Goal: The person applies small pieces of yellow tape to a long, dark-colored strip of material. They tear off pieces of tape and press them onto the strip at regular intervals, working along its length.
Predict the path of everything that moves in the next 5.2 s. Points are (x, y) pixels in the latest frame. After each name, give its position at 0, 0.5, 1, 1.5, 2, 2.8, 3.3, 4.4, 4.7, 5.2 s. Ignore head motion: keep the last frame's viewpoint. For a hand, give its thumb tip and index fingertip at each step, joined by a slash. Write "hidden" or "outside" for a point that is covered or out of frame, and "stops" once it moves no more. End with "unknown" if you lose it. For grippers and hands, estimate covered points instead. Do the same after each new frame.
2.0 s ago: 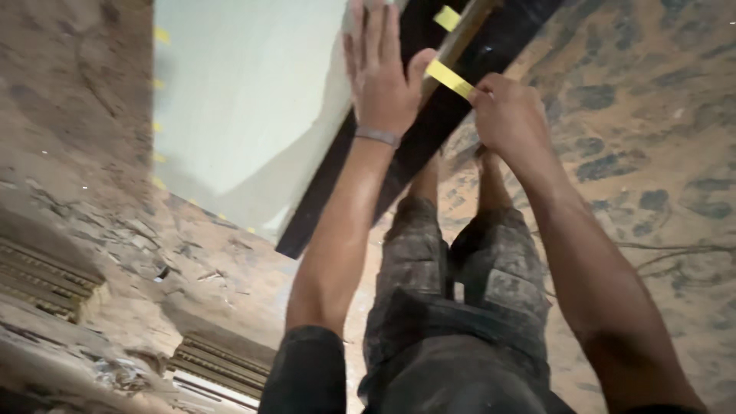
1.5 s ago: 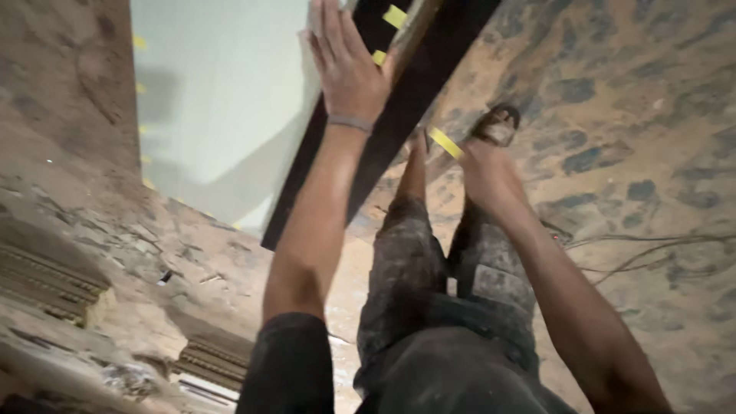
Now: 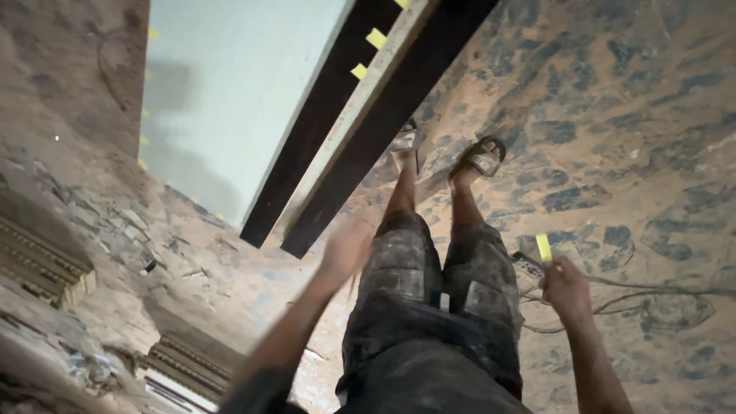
roll of yellow tape: (549, 262) (454, 174) (471, 146) (434, 136) (446, 139) (455, 191) (437, 139) (463, 179) (398, 124) (421, 124)
left hand: (368, 235)/(369, 228) (360, 307)/(367, 311) (387, 153)/(367, 116) (393, 129)/(340, 81) (414, 104)/(378, 69) (390, 93)/(369, 69) (428, 117)/(396, 72) (359, 60)/(315, 18) (351, 79)/(332, 33) (390, 73)/(354, 28)
right hand: (546, 261)/(544, 264) (459, 174)/(458, 173) (469, 148)/(467, 154) (432, 136)/(434, 144) (444, 134)/(443, 139) (458, 194)/(459, 200) (441, 140)/(443, 151) (465, 178)/(460, 175) (401, 123)/(401, 132) (424, 121)/(424, 123)

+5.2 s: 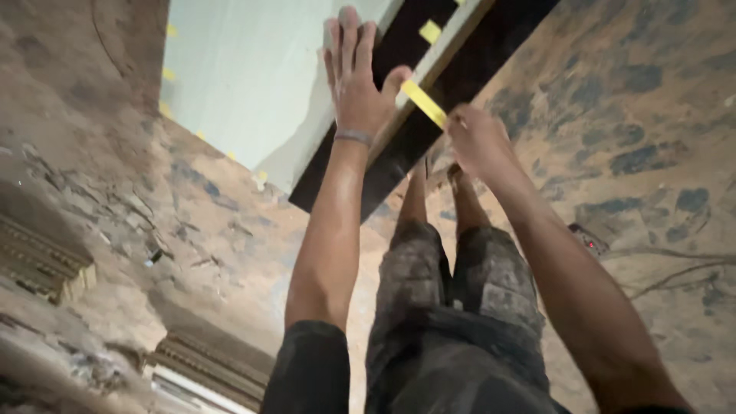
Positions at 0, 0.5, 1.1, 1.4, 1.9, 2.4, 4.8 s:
roll of yellow tape: (447, 123) (455, 179) (422, 110) (449, 123) (472, 185) (442, 134) (525, 200)
left hand: (410, 70)/(369, 24) (413, 68)/(360, 30) (401, 81)/(369, 24) (402, 69)/(368, 18) (422, 83)/(373, 39) (395, 92)/(367, 40) (431, 4)/(416, 3)
right hand: (451, 120)/(449, 122) (461, 186)/(465, 190) (424, 106)/(426, 121) (452, 124)/(455, 116) (472, 182)/(477, 184) (443, 132)/(441, 139) (528, 202)/(525, 205)

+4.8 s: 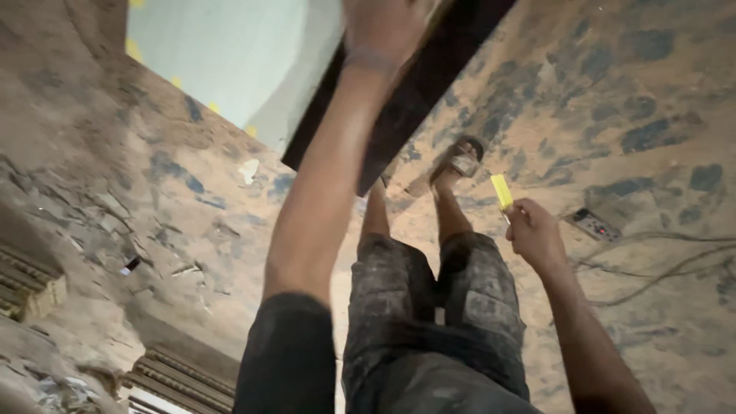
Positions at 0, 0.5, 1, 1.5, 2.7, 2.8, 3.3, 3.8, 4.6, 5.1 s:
roll of yellow tape: (508, 208) (497, 162) (471, 134) (486, 144) (476, 164) (464, 145) (469, 146) (452, 159) (467, 151) (494, 165)
left hand: (413, 7)/(399, 7) (423, 140)/(395, 102) (406, 100)/(376, 56) (446, 93)/(402, 49) (422, 83)/(391, 47) (424, 97)/(398, 53) (426, 96)/(391, 52) (431, 113)/(389, 70) (400, 97)/(418, 77) (432, 138)/(439, 148)
right hand: (511, 210)/(509, 213) (496, 163)/(493, 166) (473, 131)/(471, 137) (482, 139)/(482, 145) (478, 167)/(478, 166) (465, 146)/(465, 150) (473, 143)/(472, 141) (457, 154)/(453, 158) (465, 148)/(465, 162) (493, 159)/(485, 167)

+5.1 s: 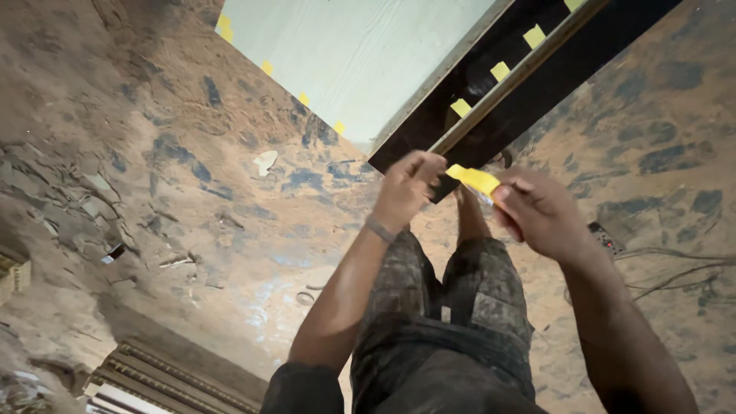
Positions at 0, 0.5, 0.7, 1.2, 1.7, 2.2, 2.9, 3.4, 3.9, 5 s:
roll of yellow tape: (499, 193) (483, 175) (475, 166) (476, 157) (477, 172) (541, 218) (485, 209) (462, 179) (509, 184) (495, 214)
left hand: (437, 157)/(443, 166) (419, 122)/(416, 127) (420, 115)/(421, 110) (426, 103)/(405, 85) (403, 118)/(388, 96) (450, 189)/(448, 184) (244, 136)/(229, 121) (286, 183)/(285, 191) (301, 158)/(295, 145) (436, 261)/(447, 225)
right hand: (499, 188)/(489, 195) (485, 177)/(481, 179) (474, 164)/(473, 161) (476, 156)/(476, 154) (479, 172)/(479, 168) (494, 219)/(497, 213) (488, 221)/(486, 211) (459, 194)/(462, 187) (507, 198)/(505, 190) (470, 228)/(493, 207)

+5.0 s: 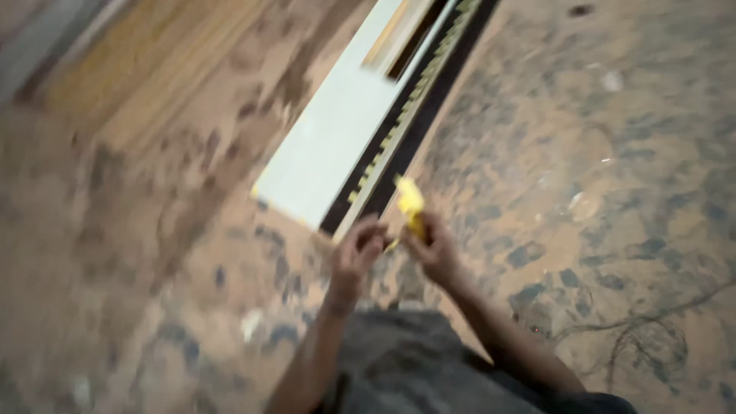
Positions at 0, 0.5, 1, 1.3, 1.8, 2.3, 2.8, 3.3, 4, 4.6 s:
roll of yellow tape: (416, 221) (404, 236) (441, 253) (421, 240) (394, 220) (398, 225) (382, 226) (393, 226) (382, 227) (399, 277)
left hand: (381, 238)/(383, 221) (382, 252)/(386, 246) (293, 265)/(278, 250) (330, 240)/(329, 234) (367, 208)/(366, 193) (365, 209)/(358, 194) (353, 205)/(357, 194) (373, 208)/(351, 195) (363, 208)/(333, 193) (361, 199)/(337, 189)
right hand: (406, 234)/(415, 219) (390, 244)/(403, 226) (440, 254)/(437, 257) (425, 242)/(426, 247) (393, 218)/(393, 224) (397, 223)/(400, 224) (386, 227)/(387, 231) (393, 223)/(396, 226) (382, 225)/(384, 227) (397, 272)/(401, 276)

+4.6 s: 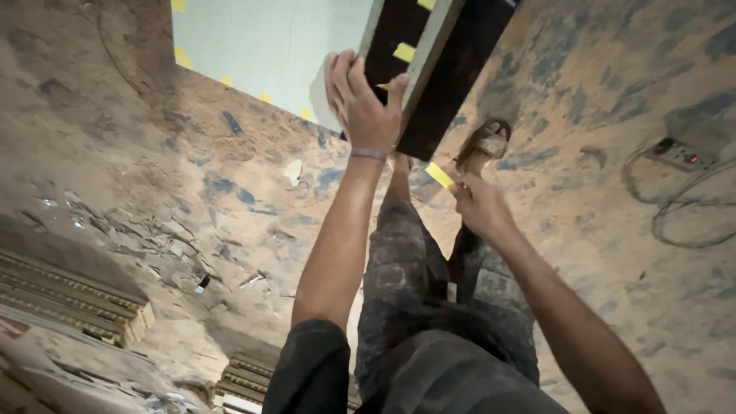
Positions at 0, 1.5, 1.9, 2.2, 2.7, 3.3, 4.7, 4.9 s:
roll of yellow tape: (454, 189) (501, 189) (438, 137) (406, 104) (437, 126) (464, 149) (464, 154) (476, 172)
left hand: (404, 77)/(361, 58) (416, 78)/(361, 41) (373, 68)/(356, 29) (394, 81)/(358, 32) (402, 78)/(348, 44) (359, 92)/(349, 57) (386, 84)/(330, 59) (386, 90)/(333, 60)
right hand: (453, 184)/(456, 185) (501, 187)/(499, 186) (438, 133)/(438, 139) (410, 103)/(414, 105) (439, 129)/(440, 127) (466, 155)/(468, 155) (466, 160)/(470, 161) (475, 170)/(475, 173)

